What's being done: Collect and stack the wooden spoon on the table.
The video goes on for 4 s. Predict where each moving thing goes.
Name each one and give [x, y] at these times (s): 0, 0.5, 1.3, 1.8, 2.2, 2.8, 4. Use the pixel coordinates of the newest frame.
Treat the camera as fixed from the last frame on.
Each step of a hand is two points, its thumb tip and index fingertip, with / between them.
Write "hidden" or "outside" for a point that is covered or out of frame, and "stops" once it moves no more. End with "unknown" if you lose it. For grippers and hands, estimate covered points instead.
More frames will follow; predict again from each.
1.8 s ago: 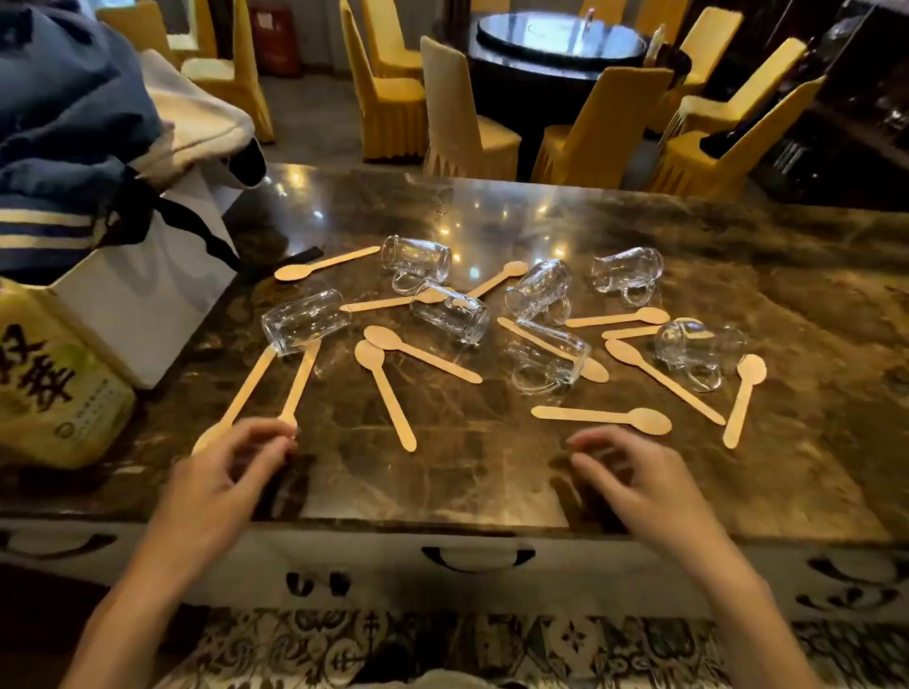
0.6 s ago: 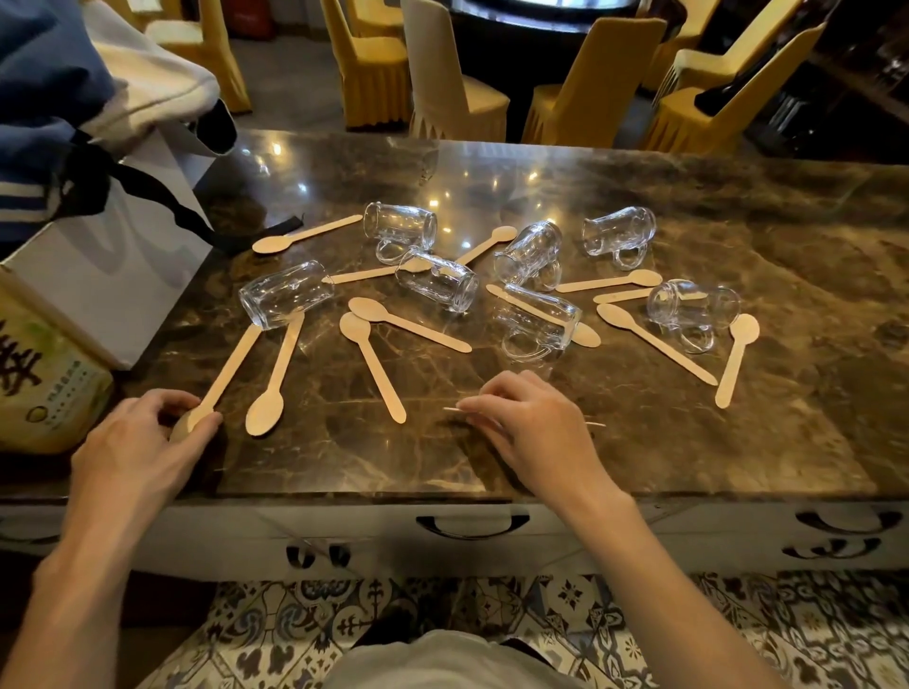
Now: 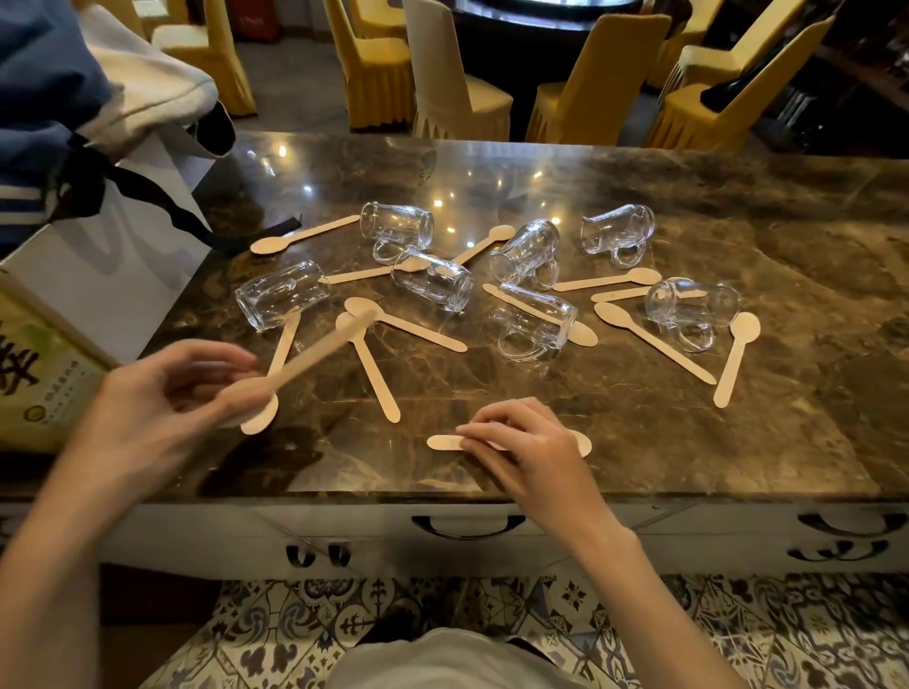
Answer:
wooden spoon: [298, 365] [543, 413] [550, 424] stops
wooden spoon: [736, 358] [736, 358] [761, 366] [751, 313] [533, 386] [509, 431] [507, 435]
wooden spoon: [369, 365] [369, 365] [369, 365] [369, 365] [369, 365] [362, 372] [510, 412]
left hand: [260, 403]/[254, 360] [506, 420]/[508, 393] [523, 427]/[535, 417] [417, 375]/[415, 364] [389, 368]/[358, 371] [373, 351]/[349, 350] [514, 422]/[511, 385]
right hand: [466, 443]/[462, 430] [710, 370]/[715, 366] [751, 394]/[764, 390] [765, 362]/[769, 355] [589, 412]/[581, 399] [568, 436]/[561, 424] [700, 371]/[702, 364]

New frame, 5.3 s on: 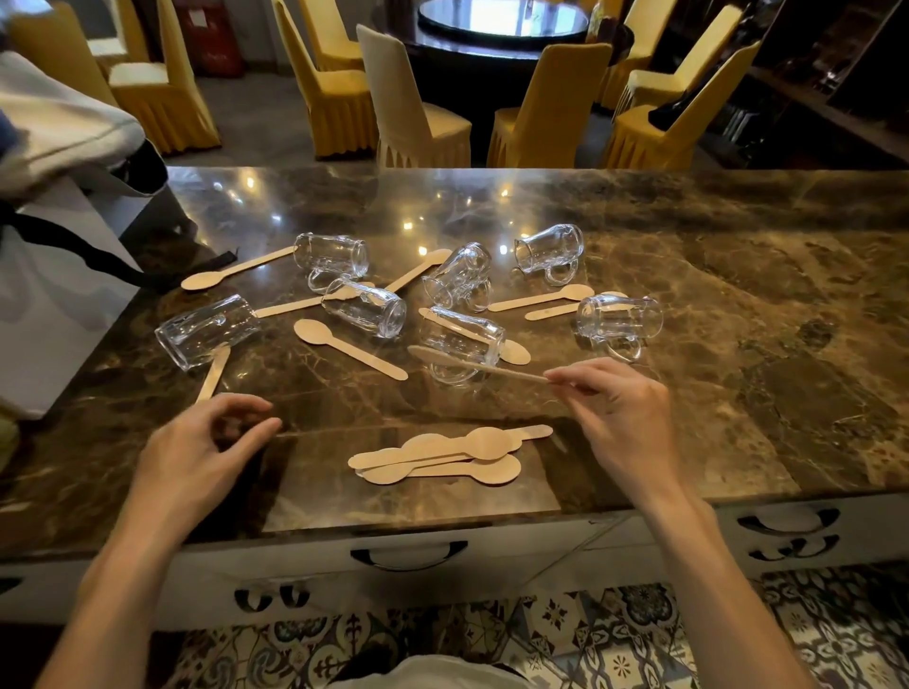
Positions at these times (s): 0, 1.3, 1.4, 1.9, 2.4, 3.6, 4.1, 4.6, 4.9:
wooden spoon: [486, 367] [433, 433] [433, 433] [433, 433] [433, 433] hidden hidden hidden hidden
wooden spoon: [200, 405] [282, 397] [307, 393] [412, 409] [420, 418] [429, 412] stops
wooden spoon: [476, 335] [476, 335] [476, 335] [476, 335] [478, 333] [418, 425] [417, 417] [414, 417] hidden
wooden spoon: [349, 349] [349, 349] [349, 349] [349, 349] [349, 349] [349, 348] [352, 362] [364, 366] [420, 404]
left hand: [272, 424]/[265, 406] [261, 405]/[262, 394] [290, 402]/[292, 390] [385, 410]/[393, 398] [397, 418]/[403, 410] [337, 344]/[344, 333] [339, 358]/[346, 350] [356, 381]/[363, 366] [412, 409]/[418, 397]
right hand: [551, 389]/[543, 371] [514, 411]/[503, 399] [526, 404]/[514, 393] [513, 360]/[531, 338] [501, 351]/[519, 336] [485, 426]/[462, 409] [497, 419]/[464, 405] [550, 333]/[537, 318] [550, 303]/[542, 298]

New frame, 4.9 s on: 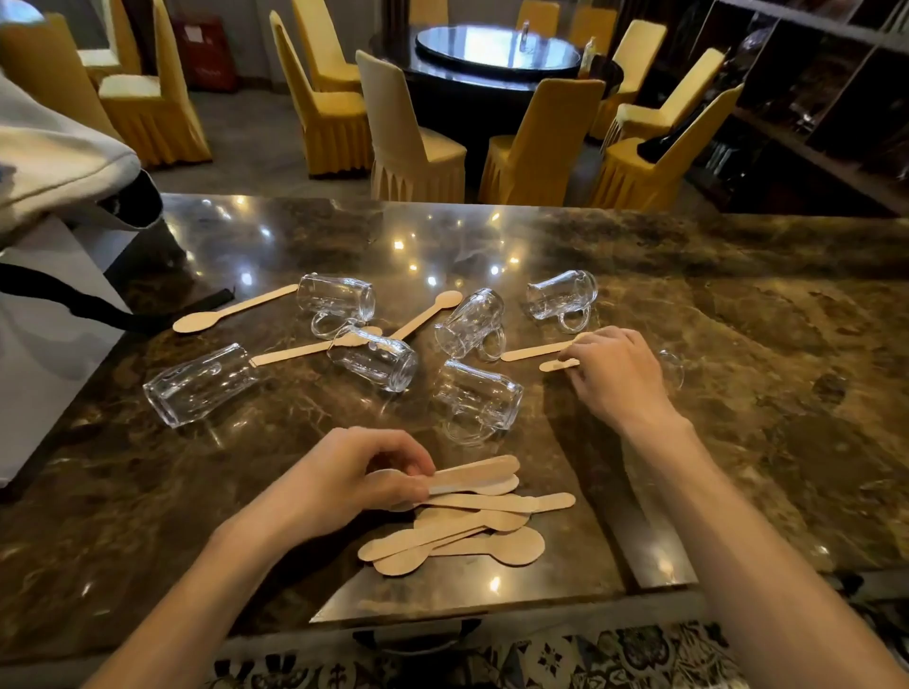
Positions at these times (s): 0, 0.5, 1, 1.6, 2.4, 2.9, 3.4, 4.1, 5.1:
wooden spoon: [440, 480] [454, 492] [455, 491] [454, 501] hidden hidden hidden hidden hidden
wooden spoon: [589, 358] [592, 360] [594, 350] [556, 336] [460, 474] [466, 479] [466, 479] hidden hidden
wooden spoon: [317, 347] [317, 347] [317, 347] [317, 347] [320, 347] [313, 308] [430, 390] [464, 478] hidden
wooden spoon: [555, 347] [555, 347] [555, 347] [555, 347] [555, 347] [555, 347] [554, 346] [551, 353] [461, 468]
left hand: [432, 486]/[437, 472] [449, 509]/[454, 494] [461, 494]/[458, 454] [353, 384]/[349, 372] [316, 344]/[311, 337] [304, 328]/[301, 319] [418, 410]/[424, 392] [460, 481]/[469, 462] [244, 294]/[240, 284]
right hand: [569, 359]/[559, 350] [552, 359]/[545, 351] [552, 362]/[545, 355] [597, 316]/[617, 289] [509, 454]/[513, 443] [527, 432]/[520, 421] [530, 349]/[523, 333] [524, 355]/[511, 347] [443, 521]/[397, 503]

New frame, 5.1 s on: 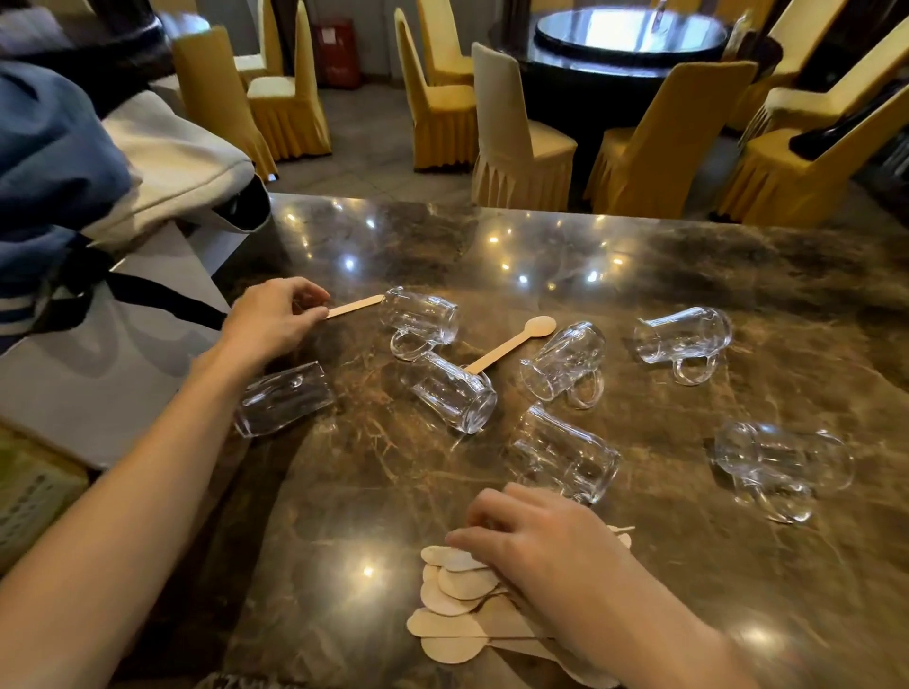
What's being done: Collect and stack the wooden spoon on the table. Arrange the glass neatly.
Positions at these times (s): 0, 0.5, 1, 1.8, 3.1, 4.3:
wooden spoon: [324, 314] [326, 314] [333, 299] [490, 460] [506, 521] [504, 521]
wooden spoon: [508, 347] [508, 347] [508, 347] [506, 347] [544, 405] [523, 561]
left hand: [328, 307]/[327, 295] [331, 316]/[329, 306] [338, 302]/[334, 295] [482, 485]/[488, 461] [485, 504]/[492, 493] [431, 454]/[441, 441]
right hand: [503, 610]/[453, 580] [467, 628]/[450, 595] [496, 457]/[479, 436] [492, 350]/[479, 342] [521, 428]/[492, 401] [497, 556]/[486, 526]

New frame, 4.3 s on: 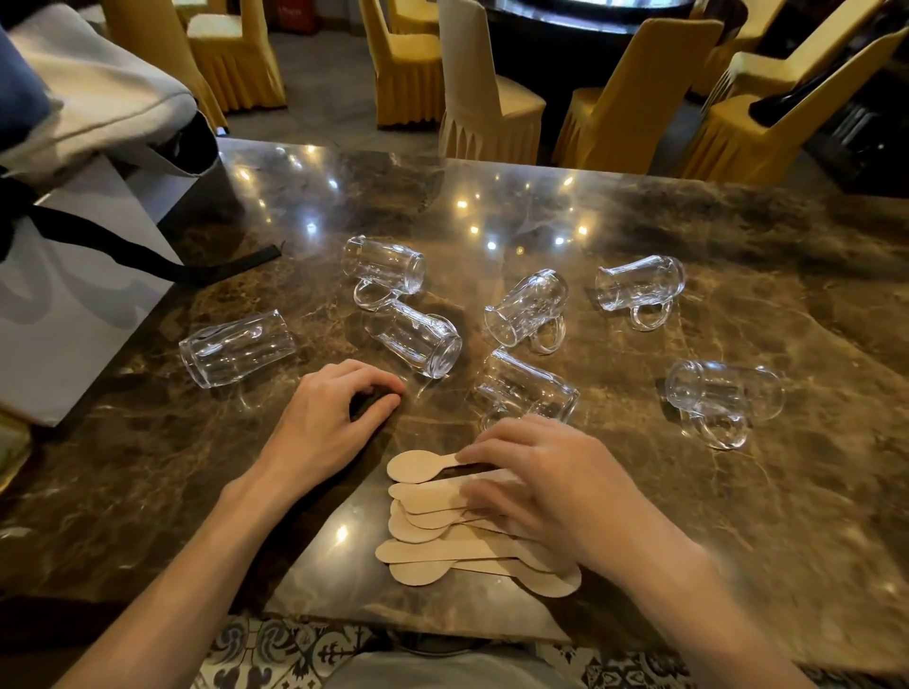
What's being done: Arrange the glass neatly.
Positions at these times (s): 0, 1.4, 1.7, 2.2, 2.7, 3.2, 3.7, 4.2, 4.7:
small clear glass mug: [525, 391] [589, 331] [642, 310] [630, 330] [630, 328] [635, 323] stops
small clear glass mug: [525, 307] [525, 307] [525, 307] [525, 307] [525, 307] [524, 307] [509, 324] [524, 320] [549, 303]
small clear glass mug: [416, 338] [416, 338] [416, 338] [416, 338] [416, 338] [419, 344] [419, 346] [425, 328] [457, 290]
left hand: [397, 397]/[407, 385] [442, 389]/[461, 320] [434, 380]/[473, 314] [431, 376]/[470, 306] [426, 367]/[472, 310] [425, 369]/[467, 305] [424, 368]/[466, 307] [443, 362]/[459, 287] [486, 310]/[462, 246]
right hand: [460, 482]/[450, 458] [578, 372]/[604, 297] [630, 343]/[636, 269] [607, 340]/[622, 285] [585, 314]/[605, 245] [517, 283]/[574, 269] [479, 292]/[523, 279] [494, 290]/[538, 263] [523, 262]/[565, 256]

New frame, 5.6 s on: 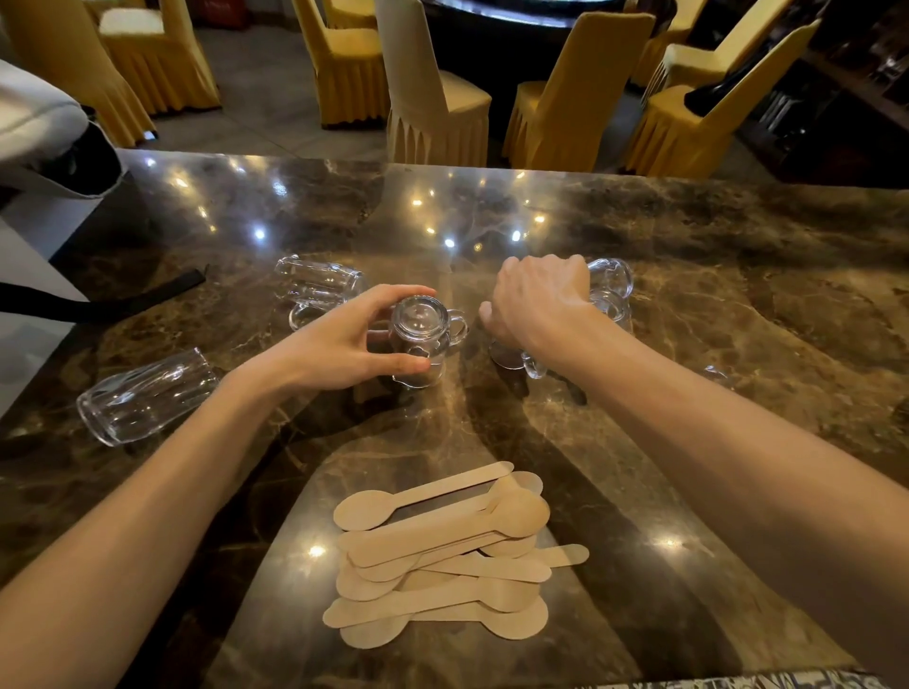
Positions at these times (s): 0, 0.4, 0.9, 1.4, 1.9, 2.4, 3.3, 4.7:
small clear glass mug: [419, 340] [420, 339] [435, 323] [448, 312] [457, 308] stops
small clear glass mug: [676, 394] [676, 394] [676, 394] [685, 402] [689, 402] [682, 403] [675, 324] [654, 339]
small clear glass mug: [320, 283] [320, 283] [320, 283] [320, 283] [320, 283] [320, 283] [325, 287] [365, 270]
left hand: [427, 366]/[437, 295] [455, 341]/[406, 286] [449, 320]/[466, 268] [459, 309]/[483, 266] [463, 306]/[487, 258] [335, 379]/[347, 344] [337, 335]/[322, 316] [367, 288]/[364, 282]
right hand: [491, 290]/[515, 293] [475, 282]/[523, 276] [645, 272]/[665, 278] [740, 401]/[761, 388] [639, 417]/[650, 409] [635, 432]/[644, 428] [670, 351]/[677, 334] [731, 322]/[724, 326]

